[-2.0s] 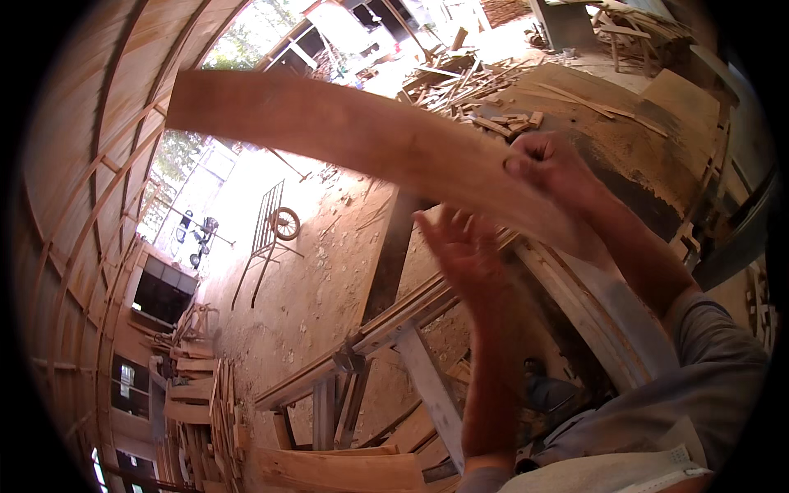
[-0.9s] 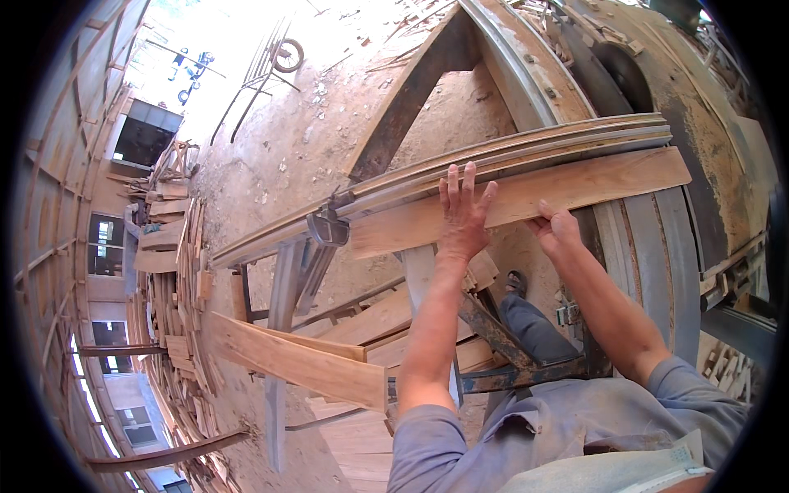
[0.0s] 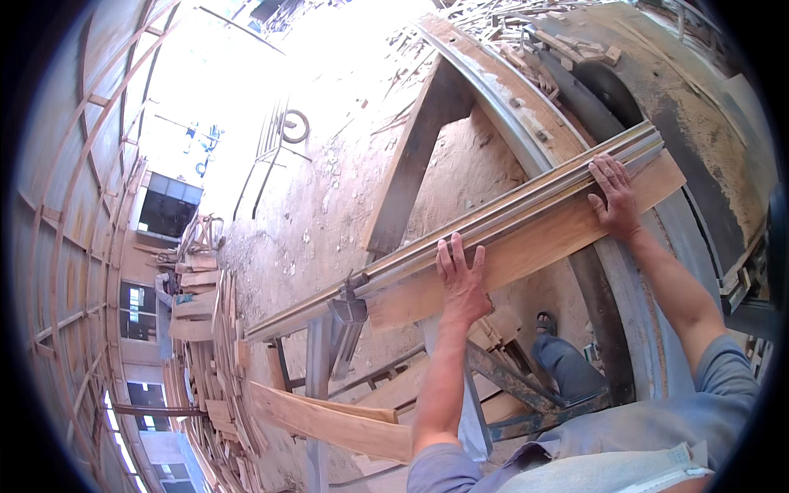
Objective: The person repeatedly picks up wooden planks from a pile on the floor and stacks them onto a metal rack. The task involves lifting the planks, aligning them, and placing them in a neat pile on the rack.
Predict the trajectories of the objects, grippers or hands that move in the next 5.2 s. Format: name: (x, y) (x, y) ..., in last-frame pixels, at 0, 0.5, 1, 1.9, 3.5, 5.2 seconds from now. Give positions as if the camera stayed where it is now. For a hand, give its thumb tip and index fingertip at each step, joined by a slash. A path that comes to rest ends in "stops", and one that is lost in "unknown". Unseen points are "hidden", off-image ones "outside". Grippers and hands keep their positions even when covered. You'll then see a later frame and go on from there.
wooden plank: (539, 243) (537, 235) (532, 229) (529, 240) (336, 421) hidden
sliding saw table with metal fence: (505, 216) (502, 208) (495, 205) (484, 216) (382, 340) (487, 217)
left hand: (484, 288)/(482, 246) (496, 285)/(483, 233) (492, 281)/(480, 228) (491, 272)/(486, 227) (375, 447)/(353, 455) (485, 355)/(479, 339)
right hand: (596, 196)/(594, 162) (597, 191)/(595, 161) (596, 188)/(595, 160) (602, 191)/(598, 159) (424, 455)/(391, 438) (516, 370)/(526, 357)

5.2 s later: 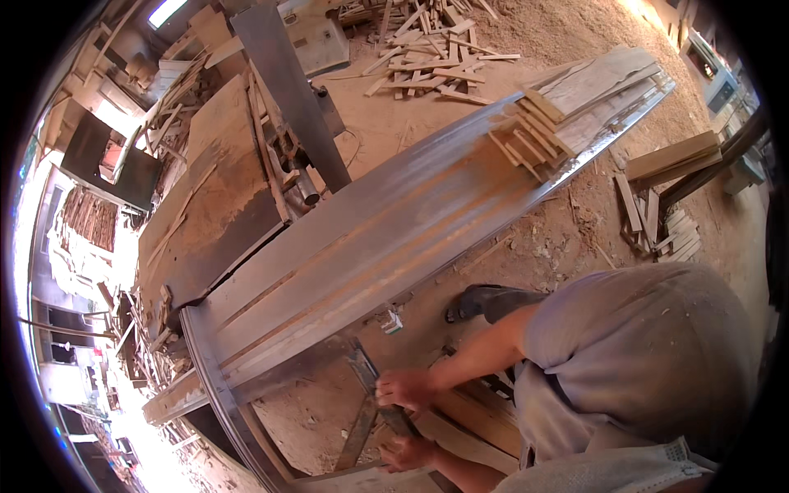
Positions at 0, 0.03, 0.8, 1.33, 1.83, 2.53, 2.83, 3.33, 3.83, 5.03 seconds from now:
small stack of wooden planks: outside outside outside outside outside outside outside outside (493, 467) (463, 460)
sliding saw table with metal fence: (247, 450) (248, 453) (243, 458) (247, 472) outside outside stops
left hand: (399, 432)/(385, 438) (395, 435)/(380, 441) (370, 450)/(355, 451) (362, 453)/(350, 458) (451, 448)/(439, 454) (527, 492)/(522, 492) outside outside (511, 490)/(497, 486) (473, 489)/(470, 492)
right hand: (403, 409)/(386, 404) (414, 410)/(397, 405) (431, 340)/(413, 327) (436, 329)/(435, 326) (388, 477)/(371, 468) outside outside/(465, 481) (551, 357)/(519, 353) (534, 268)/(480, 265) (399, 416)/(384, 411)

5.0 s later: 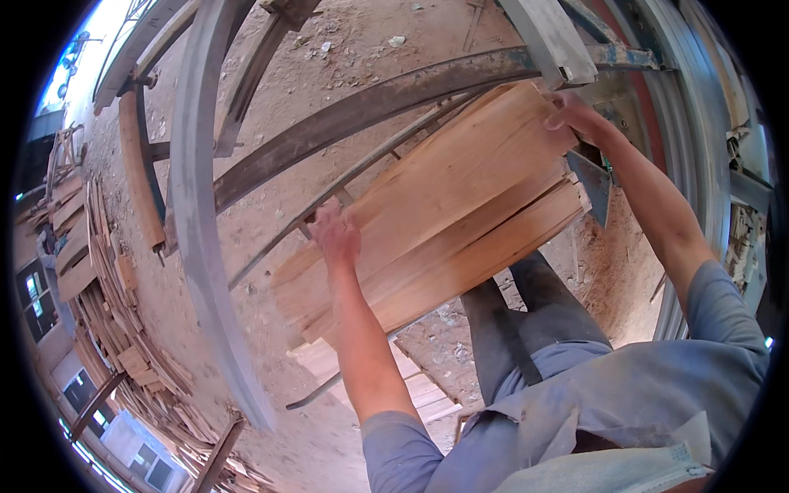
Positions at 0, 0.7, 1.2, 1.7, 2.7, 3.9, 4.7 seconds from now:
small stack of wooden planks: (432, 197) (403, 212) (399, 214) (404, 208) (414, 187) hidden hidden
left hand: (351, 212)/(335, 206) (337, 291)/(338, 282) (303, 267)/(288, 279) (297, 285)/(298, 278) (334, 182)/(334, 192) (332, 215)/(327, 205) (679, 359)/(692, 346)
right hand: (549, 124)/(538, 103) (524, 102)/(535, 95) (529, 110)/(539, 102) (531, 114)/(543, 106) (530, 115)/(536, 94) (533, 236)/(546, 210) (579, 347)/(581, 341)

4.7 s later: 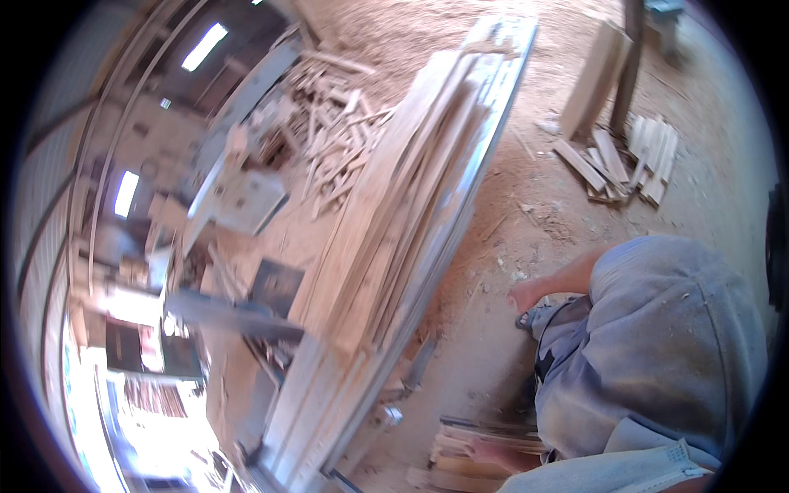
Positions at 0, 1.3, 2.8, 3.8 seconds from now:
left hand: (423, 363)/(400, 360) (455, 220)/(440, 205) (453, 189)/(437, 181) (512, 82)/(498, 69)
right hand: (519, 312)/(513, 309) (581, 313)/(577, 308) (608, 229)/(605, 226) (606, 48)/(610, 37)

